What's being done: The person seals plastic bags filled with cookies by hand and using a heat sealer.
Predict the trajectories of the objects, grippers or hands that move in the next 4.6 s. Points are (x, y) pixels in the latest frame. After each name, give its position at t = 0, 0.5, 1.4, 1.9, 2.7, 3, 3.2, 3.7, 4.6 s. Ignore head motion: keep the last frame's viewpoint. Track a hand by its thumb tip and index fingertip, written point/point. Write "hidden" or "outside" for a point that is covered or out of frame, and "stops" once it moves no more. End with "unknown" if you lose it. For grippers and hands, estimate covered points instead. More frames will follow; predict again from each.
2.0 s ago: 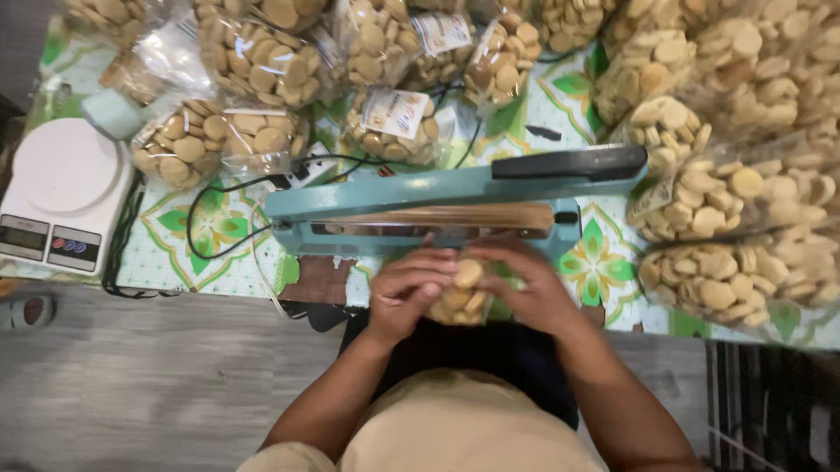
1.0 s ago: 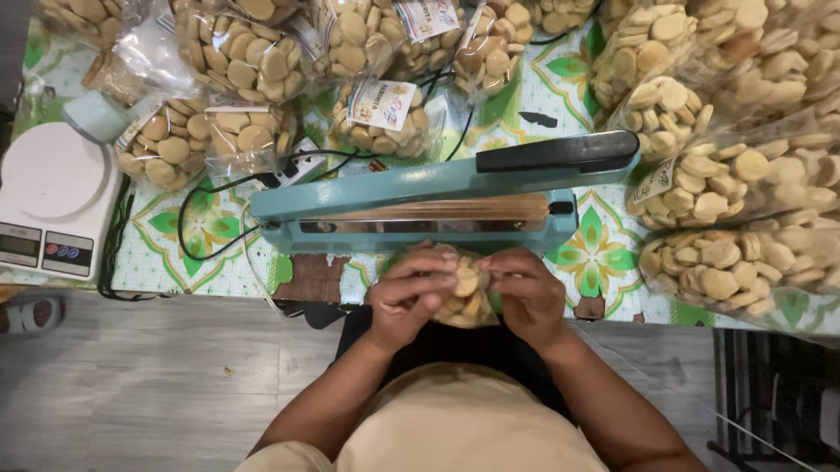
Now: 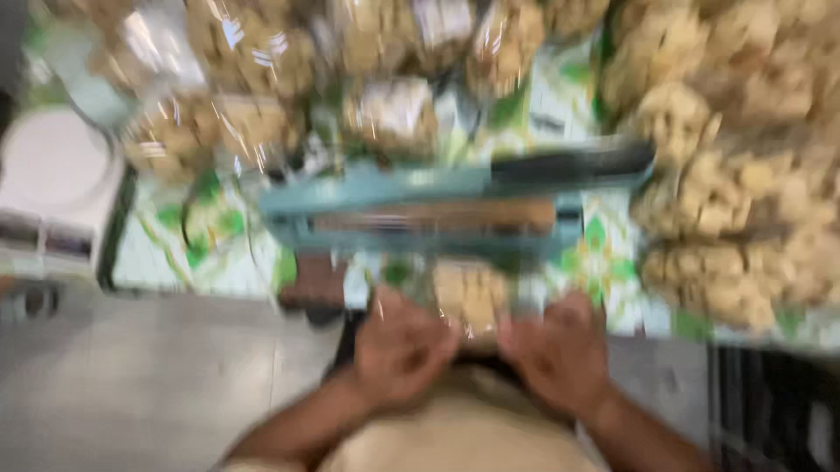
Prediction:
clear bag of cookies: (469, 299) (478, 314) (477, 297) (480, 297) (464, 297) (471, 312) (472, 302) (469, 295) (473, 295)
teal heat sealer: (438, 207) (438, 207) (438, 207) (438, 207) (438, 207) (438, 207) (438, 207) (438, 207) (429, 224)
left hand: (448, 335)/(447, 330) (454, 331)/(453, 324) (471, 311)/(471, 300) (467, 306)/(460, 300) (463, 335)/(459, 276) (452, 325)/(454, 266) (449, 316)/(454, 274) (446, 304)/(452, 270) (451, 295)/(456, 265)
right hand: (508, 353)/(508, 350) (500, 332)/(506, 324) (496, 312)/(497, 305) (497, 306)/(513, 291) (484, 311)/(484, 302) (476, 254)/(479, 242) (471, 231)/(480, 217) (627, 16)/(586, 43) (474, 219)/(478, 199)

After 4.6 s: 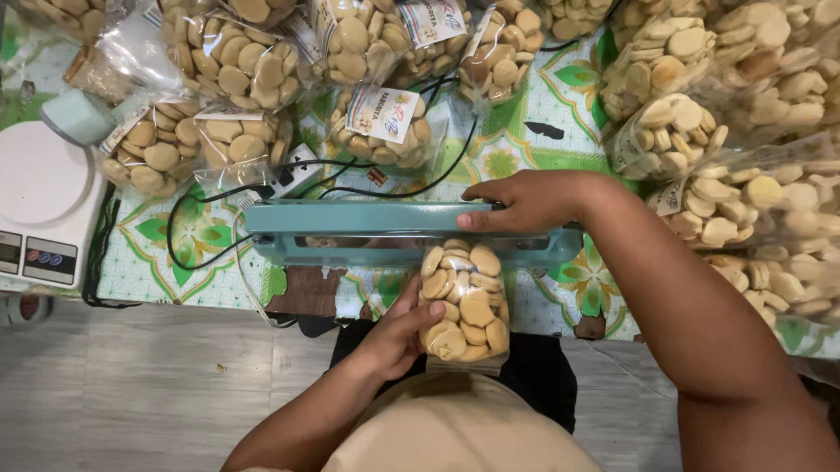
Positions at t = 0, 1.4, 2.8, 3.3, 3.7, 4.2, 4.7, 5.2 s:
clear bag of cookies: (463, 303) (459, 319) (454, 321) (456, 315) (456, 315) (457, 316) outside hidden
clear bag of cookies: (572, 17) (572, 17) (572, 17) (572, 17) (572, 17) (572, 17) (572, 17) outside
left hand: (439, 306)/(447, 270) (437, 320)/(446, 280) (434, 320)/(444, 283) (433, 318)/(443, 276) (433, 319)/(443, 276) (439, 323)/(445, 279) (433, 52)/outside outside
right hand: (463, 228)/(470, 202) (453, 251)/(477, 230) (485, 251)/(493, 204) (508, 294)/(486, 228) (503, 292)/(468, 231) (481, 270)/(471, 251) (559, 311)/(589, 289) (574, 305)/(588, 285)

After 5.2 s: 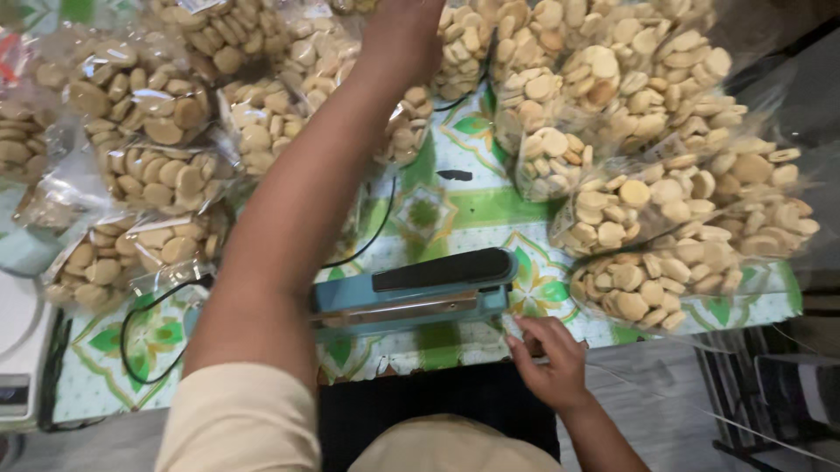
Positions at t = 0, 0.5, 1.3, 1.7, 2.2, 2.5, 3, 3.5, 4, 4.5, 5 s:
clear bag of cookies: (458, 50) (435, 181) (402, 370) (400, 383) (397, 387) (391, 389) (390, 374) (384, 374) (393, 377) (400, 373) (397, 369)
teal heat sealer: (361, 298) (375, 306) (340, 297) stops
right hand: (511, 337)/(517, 316) (485, 326)/(503, 259) (401, 428)/(423, 330) (403, 459)/(428, 336) (408, 436)/(385, 432) (398, 449)/(375, 445) (394, 410)/(377, 403) (448, 340)/(433, 322) (424, 352)/(413, 343) (431, 342)/(424, 347) (422, 388)/(408, 347)

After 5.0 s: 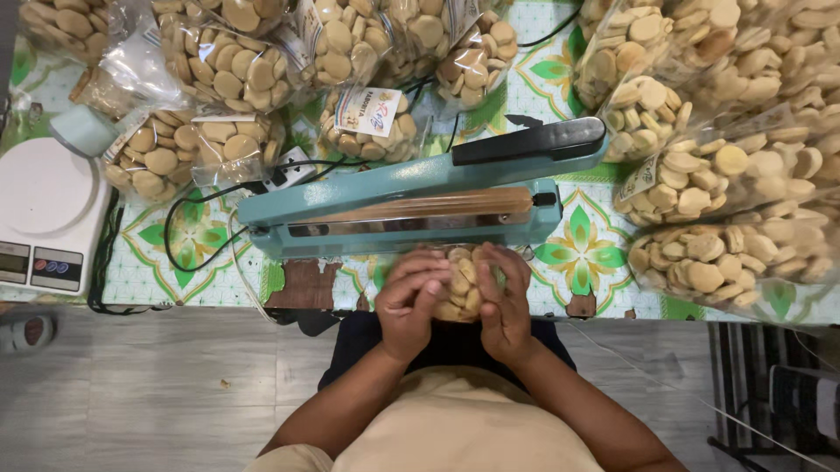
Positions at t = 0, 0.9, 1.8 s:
left hand: (439, 283)/(447, 277) (454, 289)/(421, 269) (444, 291)/(455, 278)
right hand: (485, 304)/(476, 262) (481, 285)/(508, 270) (471, 290)/(468, 274)

